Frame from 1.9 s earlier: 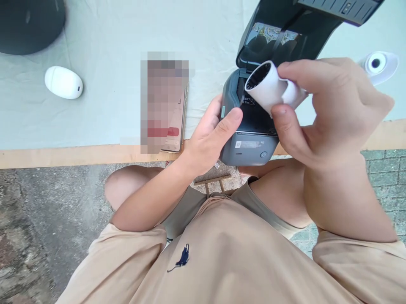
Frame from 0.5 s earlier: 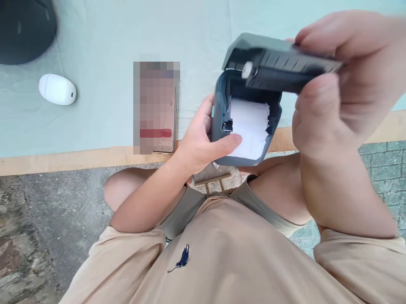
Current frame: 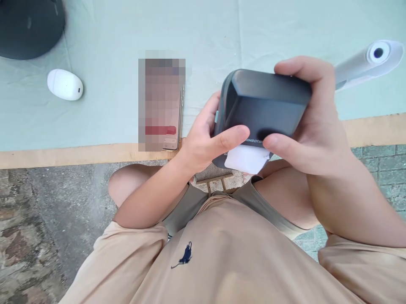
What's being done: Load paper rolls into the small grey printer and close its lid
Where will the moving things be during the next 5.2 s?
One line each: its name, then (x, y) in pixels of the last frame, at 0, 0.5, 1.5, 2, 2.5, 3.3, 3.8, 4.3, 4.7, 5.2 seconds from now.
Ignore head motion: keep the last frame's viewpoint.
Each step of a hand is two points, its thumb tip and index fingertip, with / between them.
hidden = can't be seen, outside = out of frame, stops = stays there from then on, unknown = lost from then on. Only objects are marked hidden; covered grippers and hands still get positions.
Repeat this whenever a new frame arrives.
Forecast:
small grey label printer: (257, 117) (257, 115) (259, 114) (261, 117) (250, 110) (251, 109) stops
thin paper roll with wide black core: (247, 157) (250, 151) (260, 115) (263, 119) (352, 76) (304, 96) stops
thicker paper roll with narrow core: (362, 64) (362, 64) (362, 64) (362, 64) (362, 64) (362, 64) (337, 69) hidden hidden (283, 96)
left hand: (253, 112)/(246, 93) (222, 89)/(250, 90) (239, 98)/(252, 92) (250, 111)/(258, 92) (225, 95)/(248, 86) (230, 93)/(248, 86) (233, 97)/(248, 87) (249, 126)/(243, 91) (252, 132)/(244, 87) (250, 132)/(245, 88)

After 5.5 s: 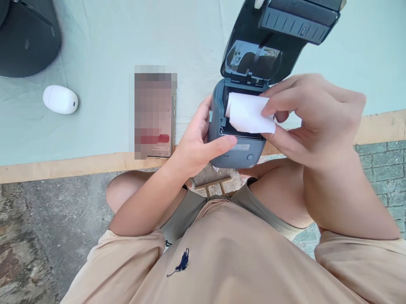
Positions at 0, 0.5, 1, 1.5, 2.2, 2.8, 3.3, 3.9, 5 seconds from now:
thicker paper roll with narrow core: (250, 112) (238, 127) (247, 135) (242, 148) (238, 158) (240, 158) (241, 159) (238, 160) (246, 129)
left hand: (239, 137)/(231, 98) (234, 128)/(228, 100) (236, 149)/(232, 103) (235, 146)/(229, 92) (223, 114)/(231, 102) (230, 113)/(232, 101) (202, 104)/(232, 111) (211, 110)/(229, 109) (229, 123)/(237, 106)
right hand: (263, 123)/(261, 121) (250, 164)/(251, 146) (298, 95)/(317, 5) (261, 135)/(266, 130) (253, 140)/(261, 83) (252, 144)/(262, 98) (257, 137)/(263, 94) (255, 145)/(256, 97) (264, 104)/(259, 101)

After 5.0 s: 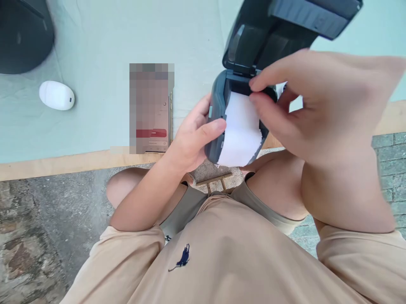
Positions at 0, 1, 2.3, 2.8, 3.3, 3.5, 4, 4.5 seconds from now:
thin paper roll with wide black core: (289, 95) (289, 95) (292, 93) (270, 93) (238, 93) (235, 92) (224, 118) (231, 123)
thicker paper roll with narrow core: (243, 120) (371, 34) (332, 67) stops
left hand: (225, 114)/(234, 97) (221, 118)/(231, 100) (221, 112)/(232, 98) (224, 107)/(235, 97) (223, 113)/(229, 96) (226, 116)/(231, 95) (220, 111)/(225, 99) (234, 138)/(224, 95)
right hand: (262, 93)/(257, 90) (377, 40)/(356, 24) (269, 111)/(292, 64) unknown

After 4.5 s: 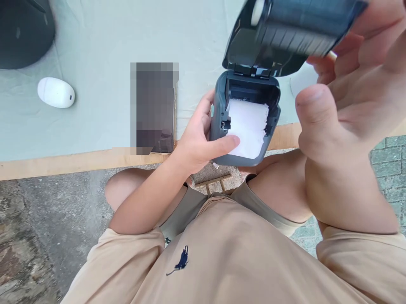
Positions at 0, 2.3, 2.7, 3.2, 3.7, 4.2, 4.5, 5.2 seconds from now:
small grey label printer: (246, 115) (260, 103) (261, 103) (261, 103) (262, 102) (268, 104) (261, 109) (275, 108)
thin paper roll with wide black core: (247, 123) (250, 139) (249, 139) (252, 139) (258, 139) (265, 146) (259, 146) (276, 110)
right hand: (297, 96)/outside (256, 118)/(277, 57) (254, 126)/(280, 55) (254, 126)/(280, 55) (265, 114)/(283, 49) (272, 123)/(280, 47) (275, 127)/(285, 38) unknown

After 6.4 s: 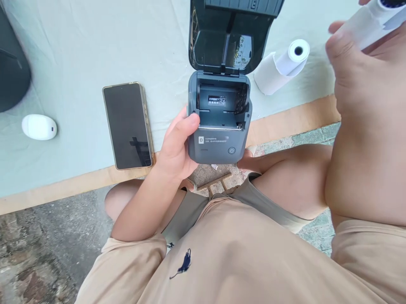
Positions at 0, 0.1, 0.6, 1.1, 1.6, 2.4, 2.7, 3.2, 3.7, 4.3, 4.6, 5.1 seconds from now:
small grey label printer: (219, 115) (220, 115) (217, 114) (214, 116) (215, 115) (219, 115) (218, 116) (217, 116) (210, 113) (213, 107) (214, 112) (218, 114)
thin paper roll with wide black core: (371, 23) (349, 29) hidden hidden hidden (326, 40) stops
thicker paper roll with narrow core: (285, 64) (285, 64) (276, 63) hidden (298, 25) (234, 101) (230, 102) (227, 102) (208, 124) (214, 133) (218, 143) (225, 150)
left hand: (195, 107)/(216, 117) (195, 106)/(214, 117) (191, 109)/(206, 115) (193, 111)/(211, 101) (195, 111)/(210, 101) (204, 112)/(210, 99) (206, 114)/(211, 98) (206, 115)/(209, 98) (204, 120)/(205, 102) (220, 145)/(202, 98) (220, 148)/(199, 92) (217, 146)/(196, 83)
right hand: (329, 43)/(352, 2) (307, 58)/(333, 10) (274, 82)/(271, 55) unknown

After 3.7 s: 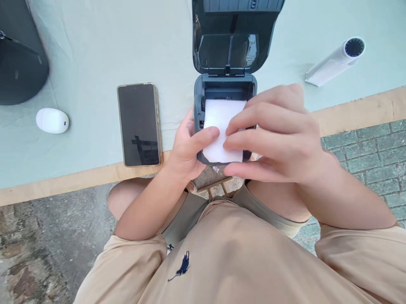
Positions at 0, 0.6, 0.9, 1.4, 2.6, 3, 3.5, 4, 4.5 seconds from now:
small grey label printer: (225, 117) (230, 110) (229, 115) (232, 117) (231, 124) (232, 124) (235, 118) (235, 123) (229, 117)
thicker paper roll with narrow core: (224, 127) (230, 134) (232, 145) (238, 151) (229, 158) (232, 158) (235, 125) (238, 125) (357, 49)
left hand: (219, 122)/(219, 106) (233, 147)/(216, 101) (233, 150)/(214, 95) (231, 148)/(210, 87) (194, 111)/(230, 100) (187, 101)/(225, 98) (210, 106)/(227, 101) (224, 117)/(230, 103) (208, 106)/(223, 104)
right hand: (223, 167)/(235, 147) (249, 116)/(256, 102) (250, 127)/(243, 115) (247, 130)/(242, 124) (247, 127)/(236, 78) (246, 143)/(234, 82) (291, 72)/(300, 43) (240, 120)/(234, 102) (381, 36)/(296, 53)

